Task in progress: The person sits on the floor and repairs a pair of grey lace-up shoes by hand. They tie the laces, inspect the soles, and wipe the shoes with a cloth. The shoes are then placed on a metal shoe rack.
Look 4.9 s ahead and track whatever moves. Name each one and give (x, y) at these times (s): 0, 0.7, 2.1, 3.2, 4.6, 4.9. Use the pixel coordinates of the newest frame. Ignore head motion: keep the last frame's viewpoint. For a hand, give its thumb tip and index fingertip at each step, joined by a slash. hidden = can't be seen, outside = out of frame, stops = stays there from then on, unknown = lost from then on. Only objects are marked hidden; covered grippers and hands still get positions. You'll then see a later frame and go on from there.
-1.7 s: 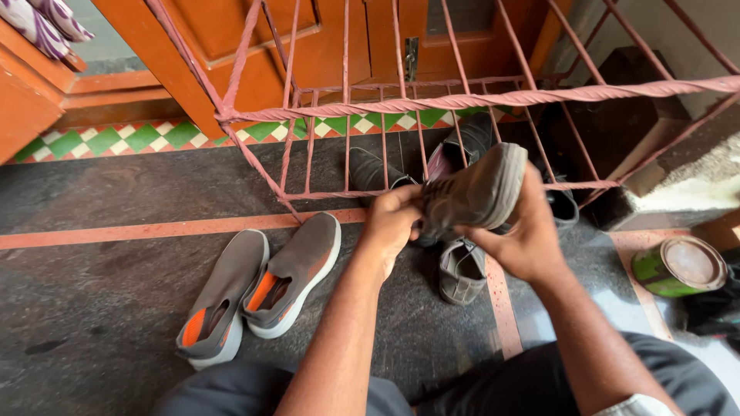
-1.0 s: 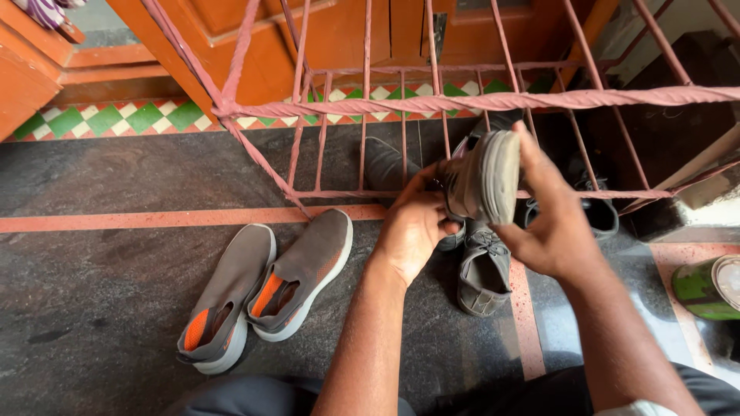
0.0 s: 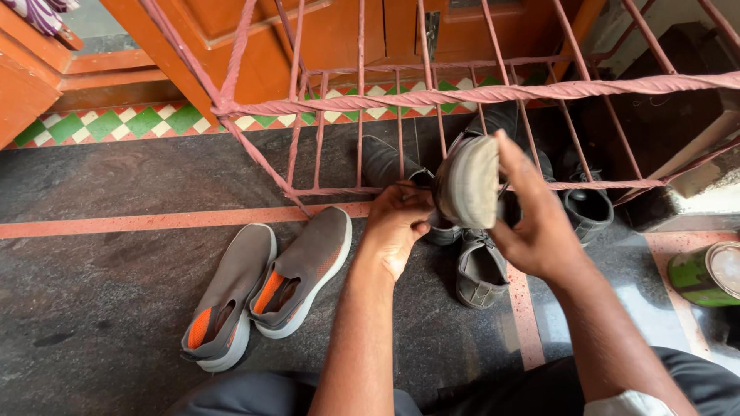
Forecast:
grey lace-up shoe: (468, 185) (480, 165) (428, 162) (415, 157) (426, 311) (427, 313)
left hand: (433, 205)/(421, 189) (445, 198)/(429, 195) (440, 206)/(426, 193) (436, 206)/(423, 200) (402, 321)/(404, 309) (407, 318)/(406, 302)
right hand: (483, 217)/(500, 133) (467, 219)/(492, 173) (486, 212)/(501, 150) (480, 215)/(480, 163) (454, 325)/(454, 308) (487, 272)/(485, 269)

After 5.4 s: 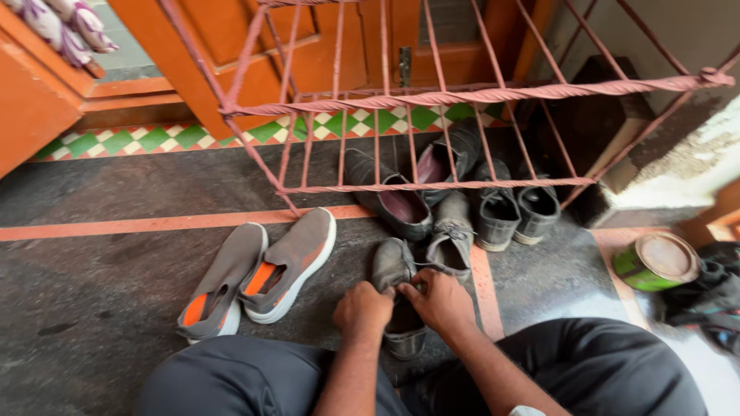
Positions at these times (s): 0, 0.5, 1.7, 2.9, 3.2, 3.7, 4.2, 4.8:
left hand: (392, 290)/(370, 295) (391, 269)/(384, 272) (394, 280)/(395, 266) stops
right hand: (402, 288)/(415, 289) (407, 276)/(404, 282) (403, 270)/(401, 273) (413, 260)/(417, 258) (451, 243)/(436, 222) (404, 279)/(410, 280) (405, 277)/(406, 278) (409, 284)/(408, 278)

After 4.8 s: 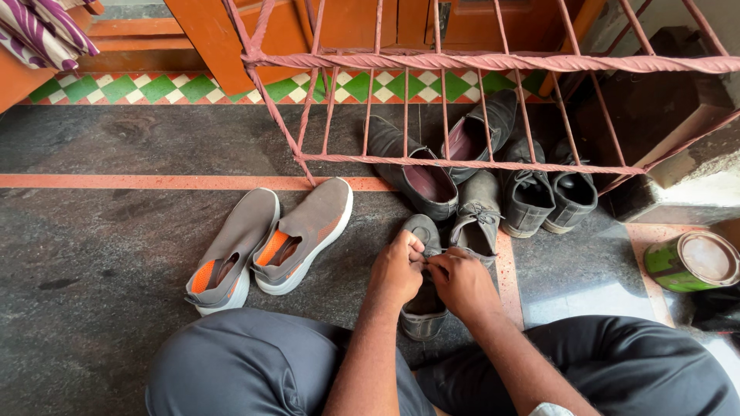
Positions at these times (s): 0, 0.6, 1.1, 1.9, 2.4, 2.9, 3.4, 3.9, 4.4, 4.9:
grey lace-up shoe: (423, 277) (419, 277) (415, 276) (409, 275) (406, 267) (409, 263) (400, 267) (382, 272) (397, 257) (383, 260)
left hand: (419, 265)/(418, 249) (423, 265)/(422, 261) (394, 278)/(391, 266) (401, 270)/(396, 269) (382, 263)/(379, 263) (391, 252)/(386, 253) (375, 265)/(369, 252) (362, 265)/(349, 257) (383, 251)/(376, 254) (364, 248)/(354, 235)
right hand: (433, 269)/(432, 262) (433, 261)/(429, 266) (434, 270)/(437, 270) (420, 291)/(436, 268) (423, 277)/(435, 261) (429, 282)/(436, 248) (417, 287)/(423, 248) (448, 266)/(450, 251) (396, 289)/(415, 295) (399, 290)/(423, 294)

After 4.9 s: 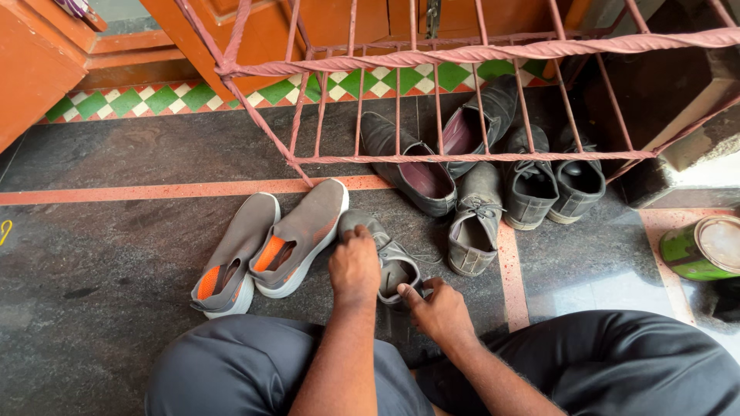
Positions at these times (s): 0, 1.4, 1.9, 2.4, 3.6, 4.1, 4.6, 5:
grey lace-up shoe: (384, 257) (397, 259) stops
left hand: (365, 246)/(355, 233) (387, 260)/(380, 266) (397, 259)/(389, 262) (377, 256)/(373, 253) (371, 256)/(361, 252) (370, 256)/(367, 258) (372, 260)/(362, 261) (364, 258)/(351, 255)
right hand: (400, 287)/(427, 289) (417, 282)/(424, 285) (410, 280)/(425, 255) (426, 282)/(428, 250) (402, 299)/(409, 269) stops

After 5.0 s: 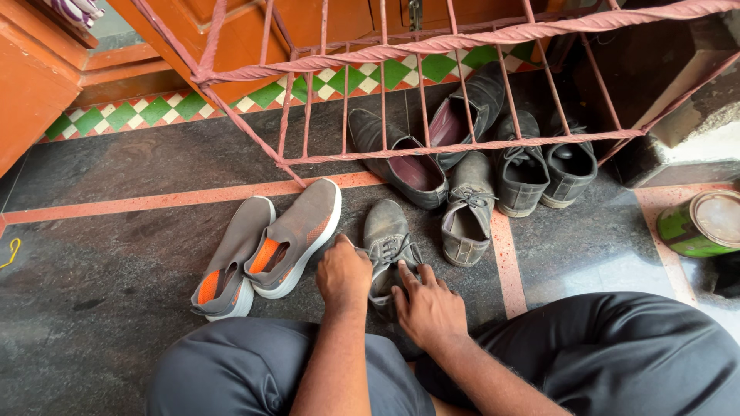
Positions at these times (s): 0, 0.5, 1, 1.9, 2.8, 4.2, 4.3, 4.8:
left hand: (357, 253)/(345, 251) (373, 249)/(356, 236) (384, 255)/(375, 257) (388, 245)/(384, 247) (388, 254)/(389, 253) (393, 257)/(389, 256) (391, 251)/(390, 250) (397, 257)/(394, 258)
right hand: (396, 289)/(404, 260) (405, 253)/(410, 256) (393, 248)/(402, 241) (394, 244)/(395, 242) (392, 234)/(390, 239) (394, 244)/(396, 243) (391, 247)/(393, 249) (398, 245)/(399, 251)

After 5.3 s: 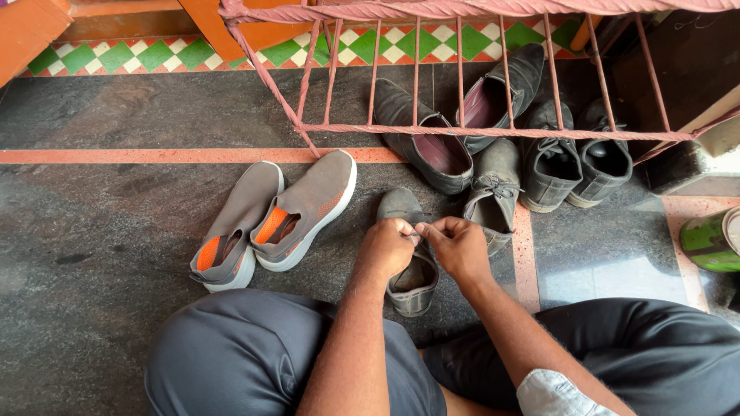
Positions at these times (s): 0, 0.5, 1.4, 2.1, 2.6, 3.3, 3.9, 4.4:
right hand: (419, 226)/(426, 237) (426, 225)/(425, 234) (427, 230)/(422, 237) (432, 227)/(438, 235) (431, 229)/(433, 233) (425, 232)/(424, 235) (435, 229)/(437, 236) (432, 232)/(432, 236)

